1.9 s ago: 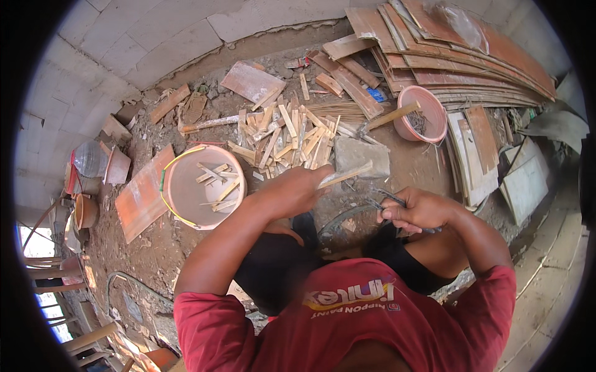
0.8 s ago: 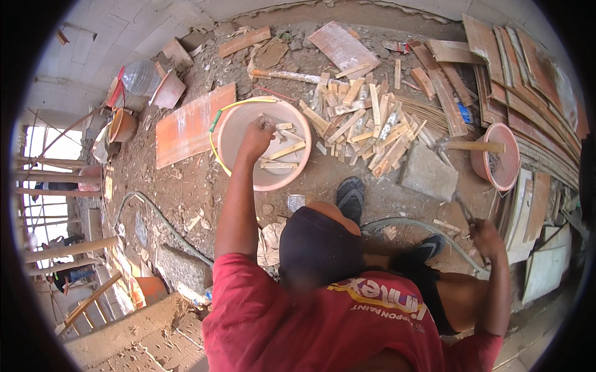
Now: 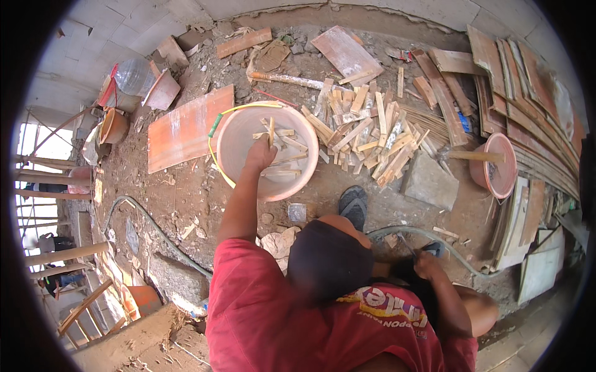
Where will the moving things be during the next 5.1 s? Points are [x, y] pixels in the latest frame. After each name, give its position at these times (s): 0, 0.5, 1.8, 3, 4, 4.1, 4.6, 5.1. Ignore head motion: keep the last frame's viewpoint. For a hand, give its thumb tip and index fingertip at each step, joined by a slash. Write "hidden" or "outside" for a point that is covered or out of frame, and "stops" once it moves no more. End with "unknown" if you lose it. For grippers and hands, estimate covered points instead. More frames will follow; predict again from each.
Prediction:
metal pincers: [412, 249] [400, 225] [416, 242] [416, 242] [394, 224] [399, 224] [442, 211] [391, 224]
wooden-handled hammer: [470, 155] [470, 155] [462, 211] [441, 218] [478, 160] stops
short paint-stained wood strip: [271, 133] [309, 141] [418, 210] [419, 208] [407, 175] [403, 174] [416, 101] [392, 108]
left hand: [272, 146]/[268, 141] [311, 128]/[324, 119] [421, 211]/[421, 220] [421, 212]/[417, 221] [413, 181]/[422, 181] [410, 178]/[418, 177] [416, 121]/[405, 109] [300, 81]/[289, 71]
right hand: [416, 261]/[415, 255] [396, 241]/[400, 229] [457, 222]/[456, 225] [434, 228]/[441, 227] [400, 232]/[401, 228] [402, 232]/[402, 229] [440, 223]/[441, 220] [388, 224]/[392, 221]

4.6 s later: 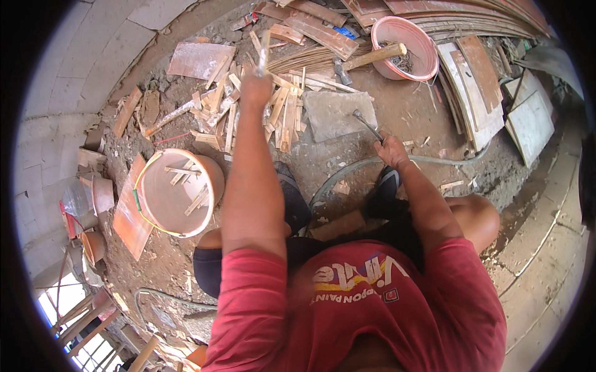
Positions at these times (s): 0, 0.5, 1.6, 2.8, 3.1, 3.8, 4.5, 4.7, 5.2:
metal pincers: [371, 129] [331, 173] [345, 131] [317, 181] [332, 155] [288, 140] [334, 99] [359, 86] [377, 126]
short paint-stained wood strip: [264, 56] [245, 81] stops
thin pale wood strip: hidden [196, 199] [200, 195] [230, 147] [201, 148] [247, 143] [302, 109] [330, 99] [328, 125]
left hand: [268, 75]/[256, 72] [146, 136]/[143, 131] [197, 204]/[193, 204] [226, 169]/[224, 153] [218, 160]/[219, 145] [244, 158]/[243, 135] [320, 126]/[310, 107] [334, 109]/[323, 103] [335, 117]/[336, 118]
right hand: [375, 143]/[377, 139] [329, 176]/[332, 170] [353, 140]/[352, 135] [342, 204]/[311, 169] [343, 180]/[333, 169] [273, 156]/[283, 163] [314, 118]/[314, 121] [347, 98]/[350, 107] [398, 136]/[382, 118]

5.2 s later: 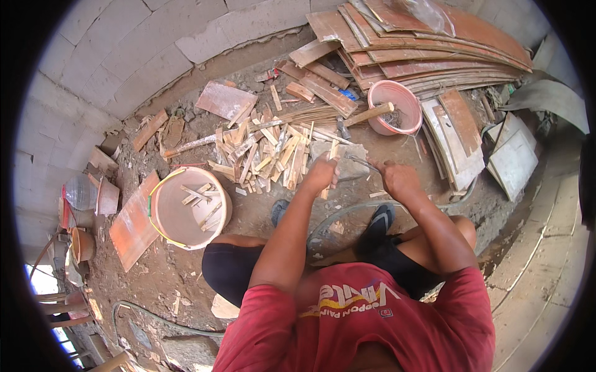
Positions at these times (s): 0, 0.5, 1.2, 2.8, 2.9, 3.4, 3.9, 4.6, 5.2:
metal pincers: [369, 166] [366, 162] [415, 131] [368, 166] [374, 154] [358, 173] [354, 167] [348, 178] [372, 164]
thin pale wood strip: [331, 166] [339, 160] [320, 163] [341, 188] [339, 188] [341, 183] [338, 181] [338, 183] [336, 174]
left hand: [337, 159]/[338, 161] [338, 165]/[334, 160] [323, 161]/[318, 162] [341, 191]/[342, 199] [338, 191]/[339, 198] [339, 187]/[342, 192] [340, 182]/[342, 185] [339, 185]/[340, 188] [332, 173]/[334, 179]
right hand: [385, 174]/[373, 160] [379, 165]/[369, 150] [414, 141]/[419, 146] [370, 183]/[378, 179] [365, 173]/[373, 171] [357, 179]/[366, 179] [357, 178]/[366, 177] [354, 181]/[362, 179] [368, 174]/[372, 181]

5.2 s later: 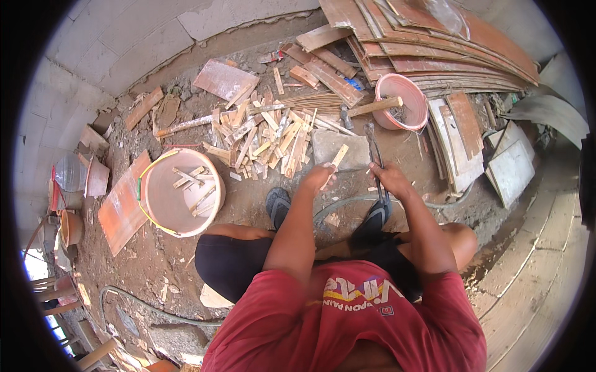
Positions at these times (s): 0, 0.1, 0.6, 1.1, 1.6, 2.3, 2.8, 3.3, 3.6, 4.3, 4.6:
metal pincers: [375, 158] [384, 160] [401, 169] [409, 168] [440, 149] [435, 114] [410, 143] [364, 211] [335, 208] [373, 171] [381, 147]
thin pale wood strip: [334, 165] [337, 154] [356, 148] [369, 146] [304, 70] hidden hidden [296, 103] stops
wood strip with white paint patches: hidden hidden hidden hidden hidden hidden [197, 193] [188, 191] [196, 148] [341, 182] [340, 181]
left hand: [333, 163]/[335, 170] [336, 154]/[337, 166] [353, 140]/[354, 164] [367, 147]/[362, 164] [308, 78]/[290, 76] [169, 177]/[169, 179] [205, 201]/[205, 199] [189, 198]/[191, 197] [193, 160]/[197, 156] [344, 181]/[346, 189] [342, 182]/[345, 189]
right hand: [371, 167]/[374, 175] [382, 171]/[383, 175] [408, 186]/[398, 166] [415, 181]/[410, 164] [455, 165]/[443, 151] [437, 121]/[439, 120] [407, 155]/[407, 155] [360, 209]/[364, 203] [344, 217]/[346, 210] [373, 188]/[380, 183] [371, 168]/[380, 166]

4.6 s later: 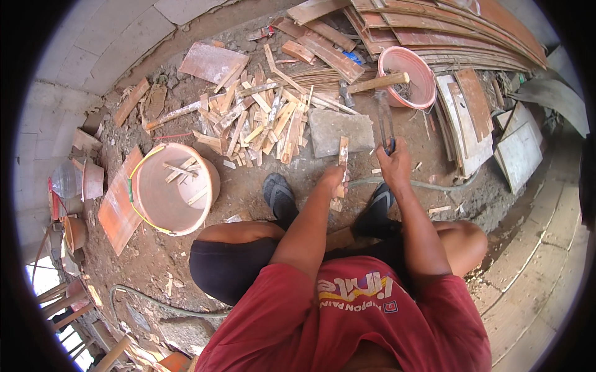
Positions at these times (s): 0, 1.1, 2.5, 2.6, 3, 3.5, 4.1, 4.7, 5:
metal pincers: [386, 128] [386, 114] [391, 127] [390, 124] [368, 151] [381, 126] [360, 151] [360, 106] [352, 114]
wood strip with white paint patches: [342, 165] [343, 161] [366, 158] [364, 163] [337, 163] stops
left hand: [345, 166]/[348, 172] [348, 164]/[350, 169] [361, 160]/[350, 153] [360, 170]/[354, 170] [338, 161]/[341, 170] stops
right hand: [376, 152]/[385, 150] [372, 139]/[383, 140] [389, 149]/[390, 153] [387, 145]/[389, 150] [371, 167]/[377, 160] [369, 145]/[375, 150] [362, 163]/[370, 164] [364, 123]/[374, 126] [364, 130]/[371, 126]

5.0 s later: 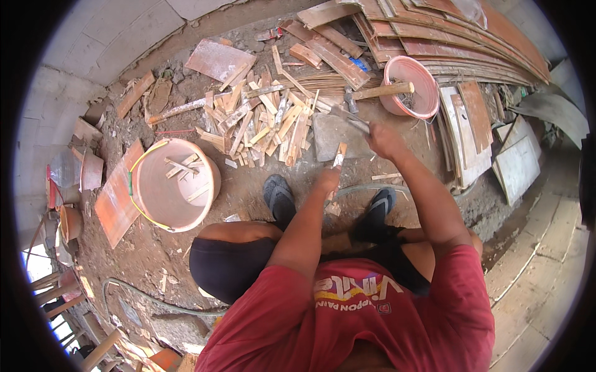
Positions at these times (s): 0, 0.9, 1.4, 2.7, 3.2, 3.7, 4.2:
metal pincers: [355, 121] [405, 178] [417, 184] [398, 175] [447, 173] [442, 206] [420, 209]
wood strip with white paint patches: [337, 165] [354, 145] [374, 142] [372, 134] [404, 106] [371, 167] [361, 129]
left hand: [339, 166]/[339, 175] [357, 153]/[361, 150] [380, 153]/[374, 148] [382, 148]/[377, 146] [397, 130]/[389, 112] [344, 187]/[339, 167] [354, 164]/[344, 148]
right hand: [366, 137]/[373, 134] [400, 187]/[399, 185] [417, 193]/[408, 169] [393, 181]/[388, 187] [442, 180]/[425, 167] [444, 232]/[430, 228] [412, 211]/[396, 222]

